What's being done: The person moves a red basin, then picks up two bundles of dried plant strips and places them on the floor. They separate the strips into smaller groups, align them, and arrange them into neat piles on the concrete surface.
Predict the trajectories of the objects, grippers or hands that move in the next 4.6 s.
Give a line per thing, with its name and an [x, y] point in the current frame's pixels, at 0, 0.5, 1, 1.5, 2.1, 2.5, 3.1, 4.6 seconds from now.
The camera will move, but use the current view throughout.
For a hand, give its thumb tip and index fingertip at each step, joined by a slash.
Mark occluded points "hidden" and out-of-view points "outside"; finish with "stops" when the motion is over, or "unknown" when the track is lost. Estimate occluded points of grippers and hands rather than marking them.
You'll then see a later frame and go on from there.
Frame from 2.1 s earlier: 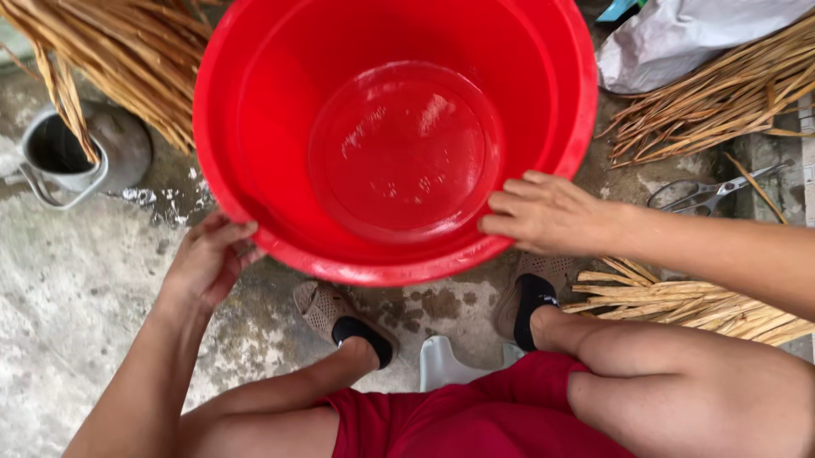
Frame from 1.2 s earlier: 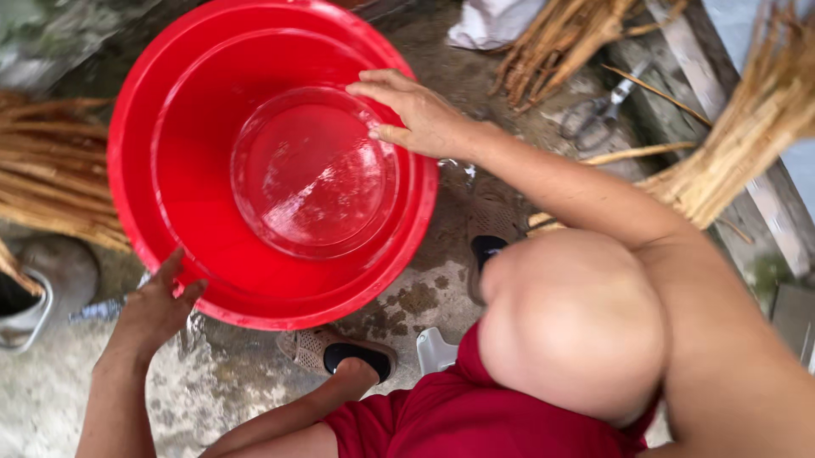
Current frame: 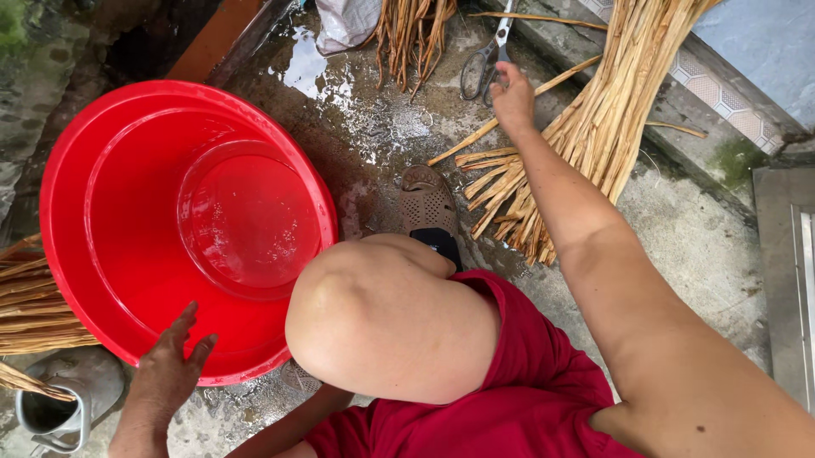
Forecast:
long pale bundle of dried strips: [614, 102] [614, 102] [614, 102] [622, 60] [616, 38] [649, 46] [288, 53] [212, 190]
darker tied bundle of dried strips: [411, 31] [411, 31] [411, 31] [411, 31] [411, 31] [411, 31] [411, 31] outside
left hand: [213, 339]/[191, 304] [220, 332]/[197, 296] [228, 288]/[214, 248] [243, 279]/[230, 241] [245, 278]/[234, 243] [250, 257]/[239, 222] [382, 162]/[370, 104] [170, 178]/[159, 168]
right hand: [488, 79]/[494, 56] [499, 63]/[509, 41] [694, 80]/[693, 69] [595, 34]/[699, 15] [603, 36]/outside [635, 42]/[695, 3] [298, 126]/outside outside

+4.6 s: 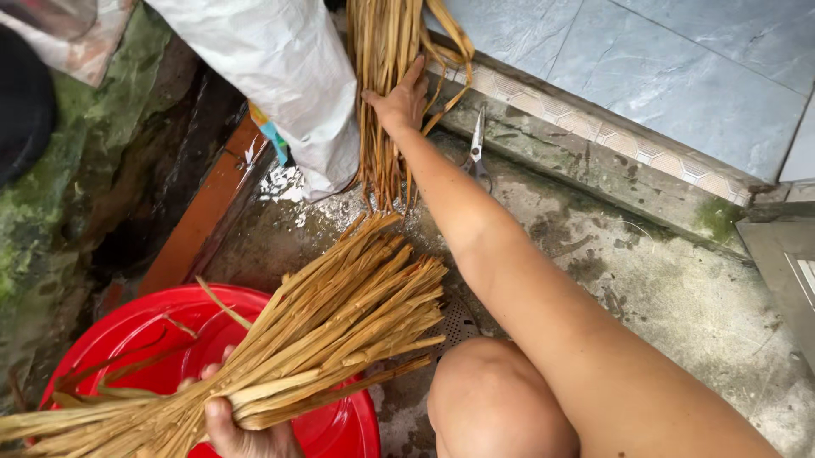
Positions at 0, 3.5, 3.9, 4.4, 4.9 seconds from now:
long pale bundle of dried strips: [248, 382] hidden outside outside outside
darker tied bundle of dried strips: [392, 76] [326, 214] [343, 207] [360, 206] [410, 245]
right hand: [362, 84]/[434, 43] [329, 103]/[324, 93] [379, 106]/[313, 67] [383, 150]/[356, 134] [459, 227]/[436, 203]

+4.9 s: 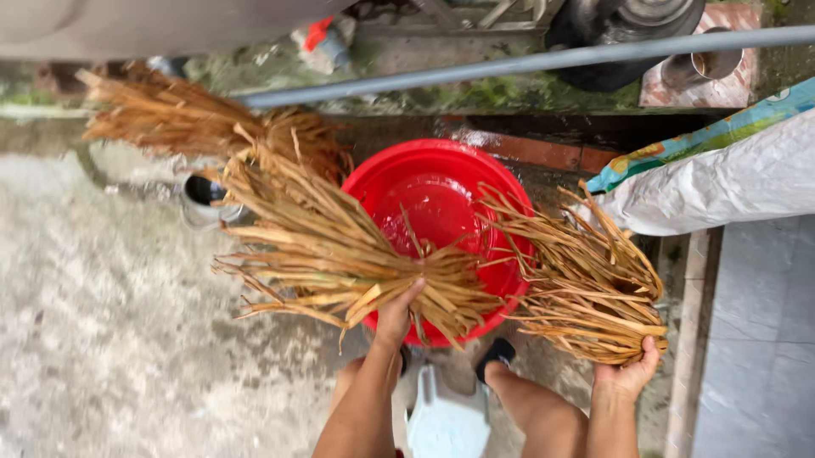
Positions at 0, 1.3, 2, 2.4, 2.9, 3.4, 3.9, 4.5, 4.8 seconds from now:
long pale bundle of dried strips: [369, 270] outside outside outside outside outside outside outside outside
darker tied bundle of dried strips: [592, 293] [388, 212] outside outside outside outside outside outside outside
left hand: [419, 282]/[417, 267] outside outside outside outside outside outside outside outside
right hand: [654, 332]/[647, 309] [514, 123]/[431, 115] unknown

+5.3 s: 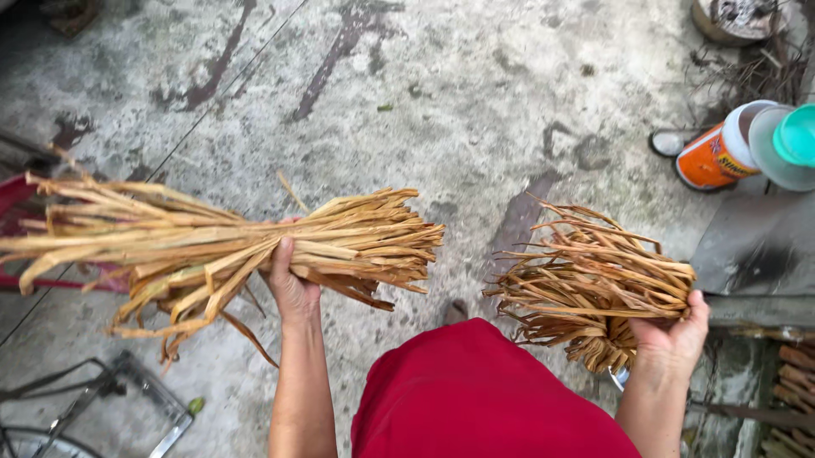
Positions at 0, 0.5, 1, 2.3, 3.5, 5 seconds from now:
long pale bundle of dried strips: [242, 244] [274, 141] [296, 7] outside outside [399, 18]
darker tied bundle of dried strips: [599, 282] [603, 162] [592, 109] outside [493, 16] [493, 16]
left hand: [290, 241]/[271, 222] [305, 119]/[287, 113] outside outside outside [410, 39]/[392, 47]
right hand: [696, 290]/[677, 263] [687, 114]/[668, 98] [666, 26]/[650, 12] outside outside [431, 13]/[439, 8]

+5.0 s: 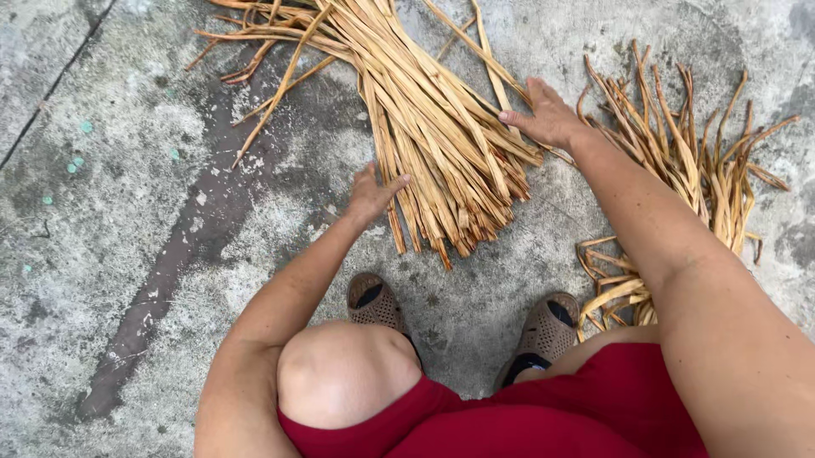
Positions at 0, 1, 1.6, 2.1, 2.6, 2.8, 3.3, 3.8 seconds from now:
long pale bundle of dried strips: [401, 89] [386, 112] [390, 100] [356, 123] [334, 155] [330, 171] [342, 159] [342, 159]
small handful of pale dried strips: hidden hidden hidden hidden [384, 149] [384, 104] [414, 114] [417, 118]
left hand: [415, 177]/[371, 157] [420, 180]/[381, 174] [421, 174]/[384, 171] [379, 177]/[372, 169] [394, 221]/[370, 226] [398, 220]/[358, 227] [367, 207]/[314, 201] [421, 210]/[422, 194]
right hand: [495, 114]/[527, 73] [474, 160]/[477, 139] [439, 171]/[464, 135] [394, 197]/[391, 161] [435, 204]/[435, 186] [448, 170]/[439, 137] [471, 172]/[471, 157] [472, 172]/[471, 164]

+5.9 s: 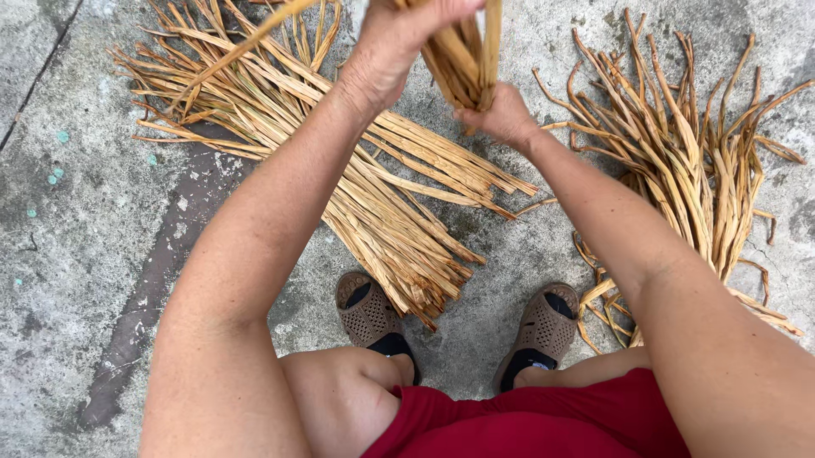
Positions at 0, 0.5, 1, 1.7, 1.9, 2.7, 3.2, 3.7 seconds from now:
small handful of pale dried strips: [456, 45] [390, 34] [491, 8] [522, 36] [526, 37] [550, 38] [551, 34] hidden
right hand: [453, 120]/[457, 106] [485, 139]/[484, 122] [523, 84]/[530, 65] [532, 74]/[544, 61] [534, 56]/[555, 36] [570, 15]/[580, 1] [582, 10]/outside unknown

